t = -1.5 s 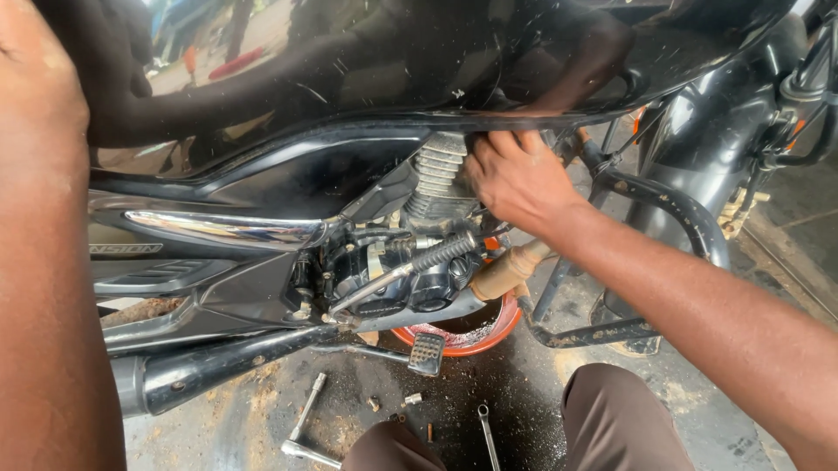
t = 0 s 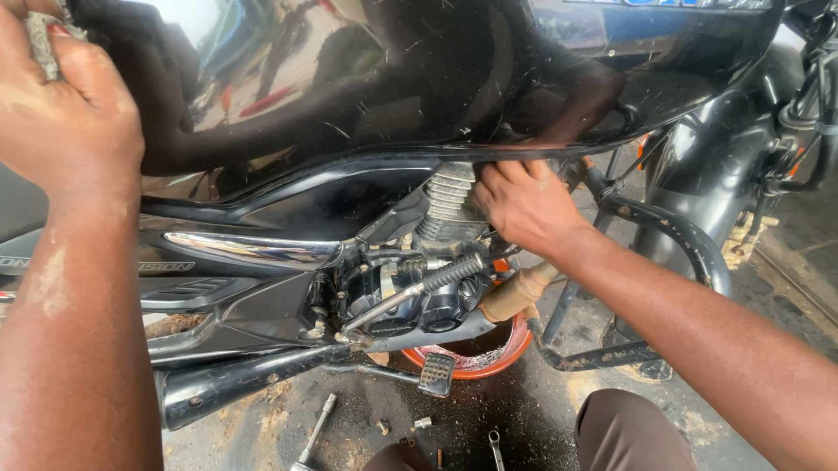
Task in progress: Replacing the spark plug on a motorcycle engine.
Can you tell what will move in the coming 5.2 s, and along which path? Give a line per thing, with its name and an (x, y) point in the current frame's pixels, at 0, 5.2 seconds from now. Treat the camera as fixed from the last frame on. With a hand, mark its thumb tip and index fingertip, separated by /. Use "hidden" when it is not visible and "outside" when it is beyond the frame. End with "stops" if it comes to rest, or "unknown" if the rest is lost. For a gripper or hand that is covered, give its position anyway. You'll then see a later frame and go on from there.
small grey rag: (43, 43) outside
left hand: (58, 73)/(63, 44) (327, 391)/(281, 318)

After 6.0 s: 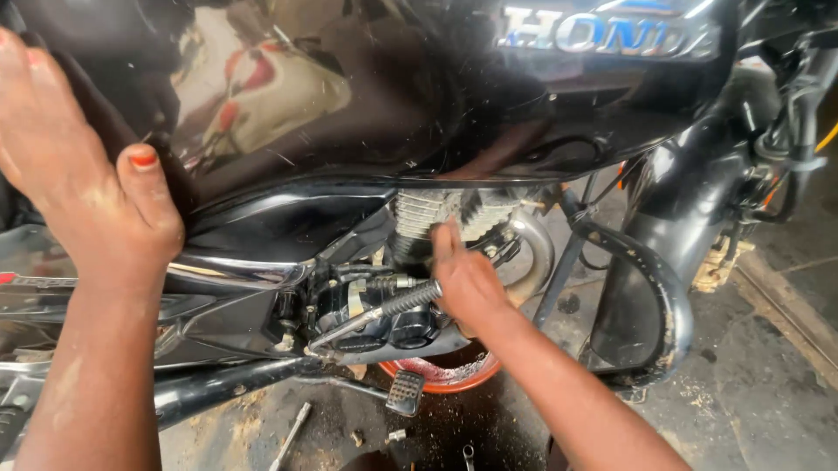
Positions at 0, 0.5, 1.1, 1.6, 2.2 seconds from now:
small grey rag: (456, 266) (428, 258) (427, 239) (427, 236) (440, 215)
left hand: (141, 146)/(38, 65) (138, 154)/(31, 64) (124, 154)/(11, 59) (118, 148)/(7, 70) (121, 148)/outside
right hand: (448, 282)/(444, 238) (455, 284)/(445, 259) (432, 267)/(439, 221) (446, 262)/(439, 208) (427, 283)/(431, 228)

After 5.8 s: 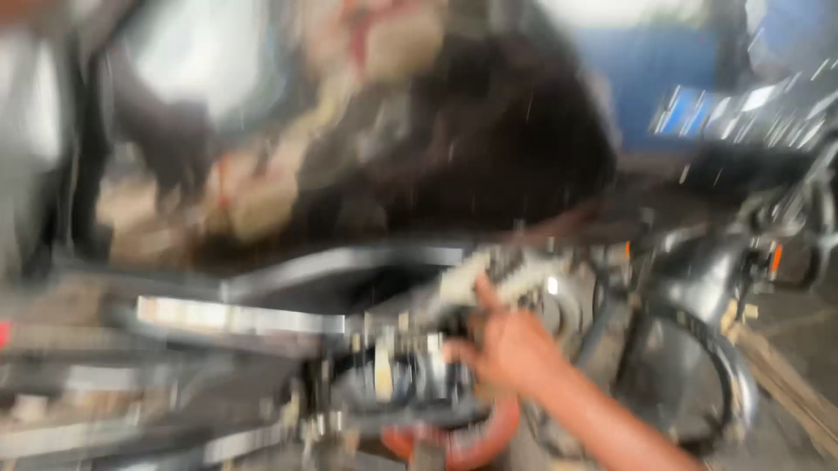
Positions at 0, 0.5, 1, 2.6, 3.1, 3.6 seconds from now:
right hand: (451, 367)/(480, 344) (453, 359)/(490, 340) (479, 382)/(507, 350) (472, 355)/(500, 334) (489, 378)/(487, 331) (457, 340)/(487, 322)

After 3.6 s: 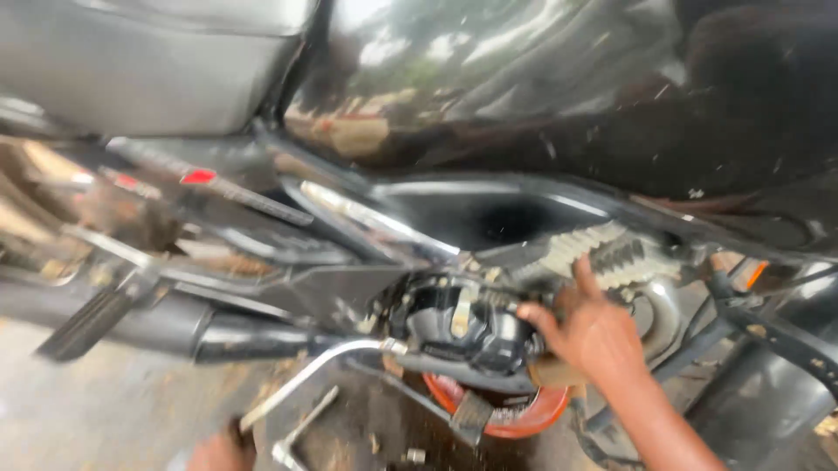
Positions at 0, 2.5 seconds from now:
left hand: (247, 437)/(242, 422) outside
right hand: (525, 308)/(562, 299) outside

